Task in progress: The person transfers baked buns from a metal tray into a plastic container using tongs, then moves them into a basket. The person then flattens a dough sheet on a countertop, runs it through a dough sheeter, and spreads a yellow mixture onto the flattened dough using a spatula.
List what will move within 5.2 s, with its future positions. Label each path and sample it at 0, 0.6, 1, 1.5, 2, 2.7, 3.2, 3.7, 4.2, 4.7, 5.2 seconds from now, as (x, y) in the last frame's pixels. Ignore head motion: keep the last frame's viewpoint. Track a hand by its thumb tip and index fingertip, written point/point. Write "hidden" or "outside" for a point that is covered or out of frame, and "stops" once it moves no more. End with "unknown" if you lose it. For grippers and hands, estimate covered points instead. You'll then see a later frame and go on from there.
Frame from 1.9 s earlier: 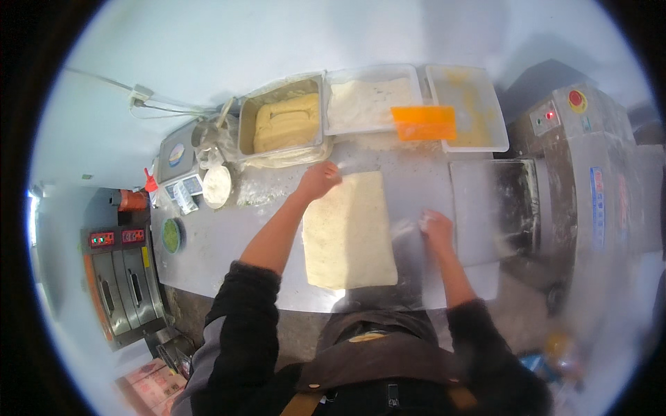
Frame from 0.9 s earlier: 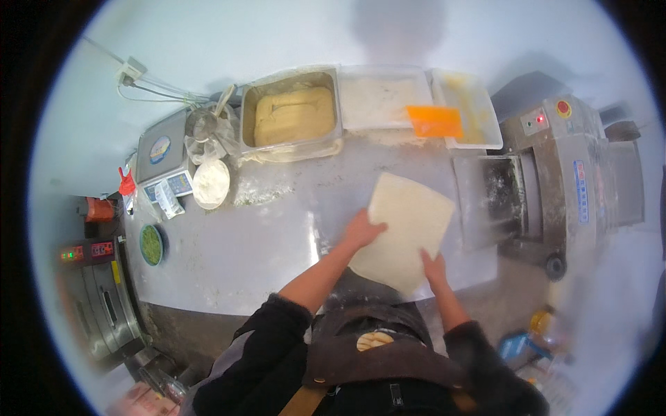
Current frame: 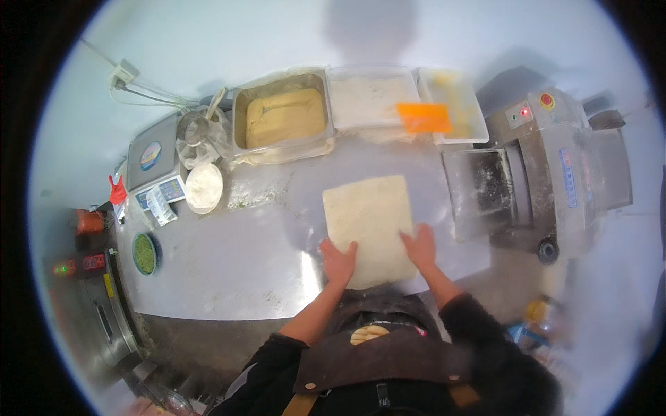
pale dough sheet: (370, 231) (380, 226) (380, 209) (383, 254) (379, 246) (383, 218) (383, 218) (379, 243) (372, 235) (373, 235) (377, 242)
left hand: (354, 246)/(325, 238) (351, 195)/(319, 190) (353, 169)/(315, 164) (364, 249)/(352, 224) (371, 274)/(354, 252) (377, 256)/(350, 243) (379, 238)/(349, 230) (379, 254)/(347, 249) (341, 202)/(313, 198) (369, 238)/(337, 215) (356, 252)/(327, 241)
right hand: (403, 230)/(417, 221) (364, 197)/(361, 175) (368, 189)/(367, 163) (374, 249)/(367, 225) (386, 275)/(381, 249) (441, 201)/(434, 182) (510, 130)/(508, 120) (396, 227)/(388, 204) (359, 212)/(367, 185) (376, 260)/(376, 227) (393, 244)/(404, 219)

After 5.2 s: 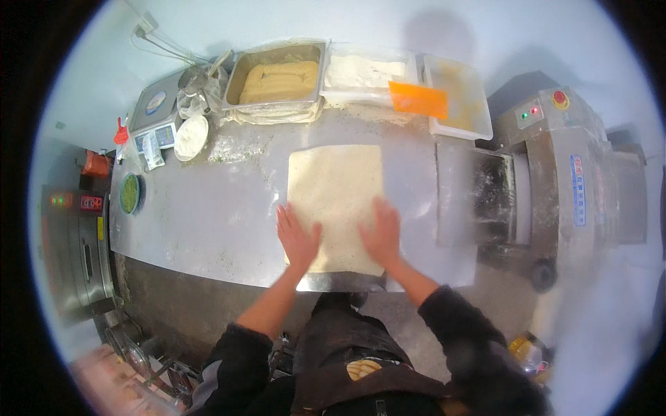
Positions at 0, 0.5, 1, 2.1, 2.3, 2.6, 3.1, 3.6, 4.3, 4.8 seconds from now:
pale dough sheet: (336, 210) (352, 188) (421, 160) (626, 180) (623, 181) (623, 179) (611, 176) (494, 181) (496, 173) (450, 181)
left hand: (318, 221)/(290, 202) (323, 167)/(320, 162) (365, 164)/(351, 135) (633, 158)/(631, 151) (623, 156)/(622, 147) (617, 126)/(624, 116) (510, 170)/(509, 174) (494, 173)/(487, 169) (462, 137)/(453, 135) (328, 183)/(323, 183)
right hand: (359, 222)/(376, 195) (371, 167)/(375, 157) (441, 193)/(451, 169) (639, 198)/(638, 206) (632, 203)/(639, 216) (632, 189)/(642, 185) (616, 191)/(623, 186) (624, 224)/(630, 218) (496, 214)/(480, 204) (449, 238)/(447, 228)

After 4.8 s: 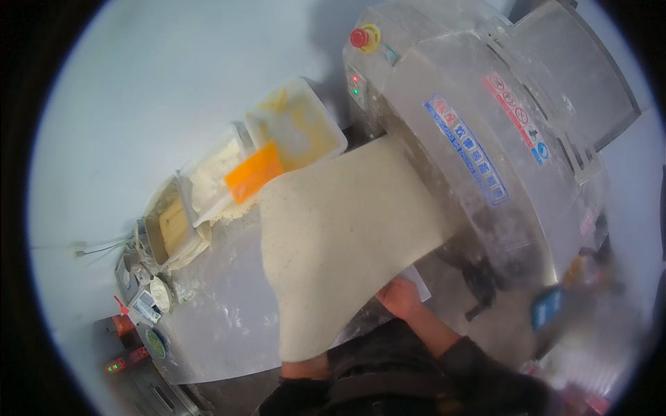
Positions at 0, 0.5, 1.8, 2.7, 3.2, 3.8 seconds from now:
pale dough sheet: (346, 235) (323, 254) (247, 322) (251, 300) stops
left hand: (244, 313)/(248, 308) (235, 327)/(238, 323) (201, 346)/(203, 341) (198, 361)/(202, 356) (214, 359)/(219, 352) (232, 343)/(236, 336)
right hand: (374, 289)/(372, 276) (436, 219)/(440, 207) (346, 285)/(344, 273) (364, 207)/(357, 197) (371, 115)/(367, 96) (331, 278)/(354, 277)

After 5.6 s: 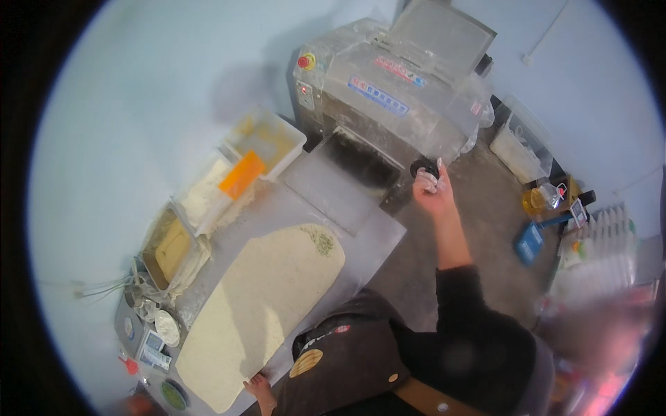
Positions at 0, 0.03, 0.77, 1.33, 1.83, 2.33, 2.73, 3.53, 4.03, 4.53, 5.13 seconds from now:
orange plastic scraper: (241, 175) (241, 175) (241, 175) (241, 175) (241, 175) (241, 175) (241, 175) (250, 202) (289, 218) (301, 256) (312, 262)
black adjustment handwheel: (425, 171) (425, 171) (424, 172) (423, 174) (432, 170) (449, 185) stops
left hand: (242, 378)/(247, 368) (243, 379)/(248, 369) (251, 374)/(246, 367) (244, 375)/(242, 369) (254, 376)/(254, 371) (263, 387)/(267, 381) (254, 405)/(257, 397) outside (225, 375)/(211, 385) (262, 324)/(244, 314) (303, 326)/(298, 310)
right hand: (442, 158)/(428, 170) (441, 159)/(430, 172) (436, 162)/(435, 178) (434, 164)/(434, 182) (445, 159)/(441, 174) (450, 212)/(423, 210) (375, 246)/(362, 255) (267, 194)/(269, 193) (315, 210)/(316, 203) (337, 246)/(339, 245) (352, 253)/(352, 253)

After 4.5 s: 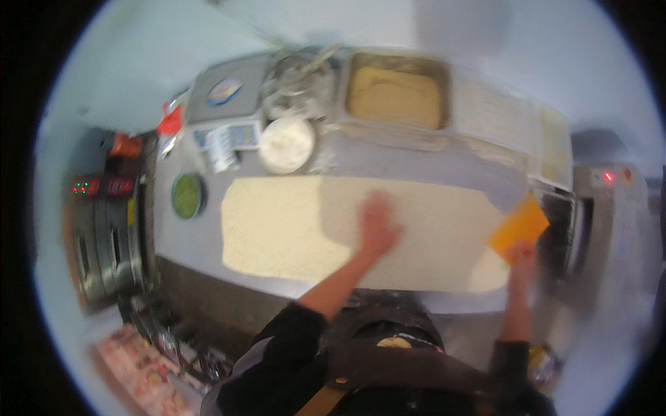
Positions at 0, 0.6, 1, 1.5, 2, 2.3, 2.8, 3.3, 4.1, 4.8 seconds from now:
orange plastic scraper: (519, 230) (528, 249) (502, 222) (388, 82) (365, 97) (367, 94) (371, 100) (383, 98) (381, 102) (377, 104)
left hand: (395, 230)/(387, 202) (427, 269)/(440, 253) (363, 179)/(362, 174) (365, 130)/(369, 132) (362, 133)/(368, 133) (364, 134)/(370, 135) (365, 135)/(369, 134) (360, 138)/(365, 140) stops
right hand: (518, 242)/(517, 242) (521, 259)/(516, 257) (498, 234)/(495, 233) (410, 97)/(411, 91) (387, 109)/(388, 104) (387, 104)/(388, 100) (382, 106)/(385, 104) (379, 101)/(378, 105) (378, 108)/(378, 112) (378, 110)/(379, 113)

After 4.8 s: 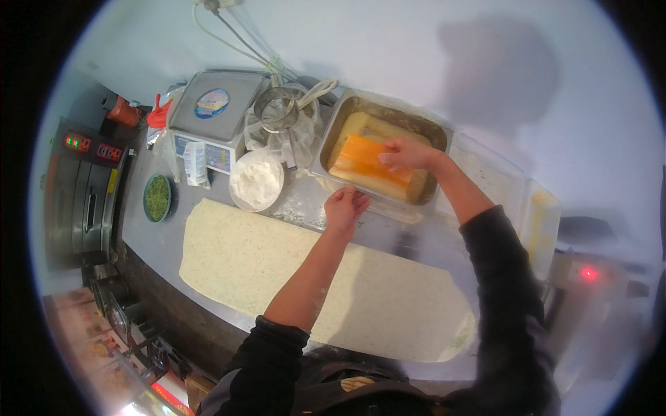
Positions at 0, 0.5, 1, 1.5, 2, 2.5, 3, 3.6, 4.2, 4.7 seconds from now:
orange plastic scraper: (375, 161) (412, 156) (560, 199) (561, 226) (573, 258) (452, 364) (297, 383) (265, 365) (284, 320) (311, 305)
white plastic tray with yellow residue: (540, 229) (540, 229) (540, 229) (544, 223) (548, 264) (423, 353) (273, 380) (244, 335) (235, 304) (238, 282)
left hand: (351, 186)/(357, 186) (367, 191)/(373, 191) (509, 238)/(501, 234) (518, 239)/(514, 229) (508, 289)/(508, 270) (375, 370)/(377, 343) (271, 386)/(266, 359) (226, 347)/(235, 326) (216, 330)/(220, 305) (224, 318)/(227, 294)
right hand: (379, 159)/(380, 161) (426, 150)/(419, 153) (568, 206)/(558, 203) (568, 227)/(565, 225) (571, 280)/(576, 275) (469, 377)/(481, 366) (318, 397)/(327, 386) (283, 356)/(271, 355) (315, 319)/(296, 321) (336, 303)/(317, 304)

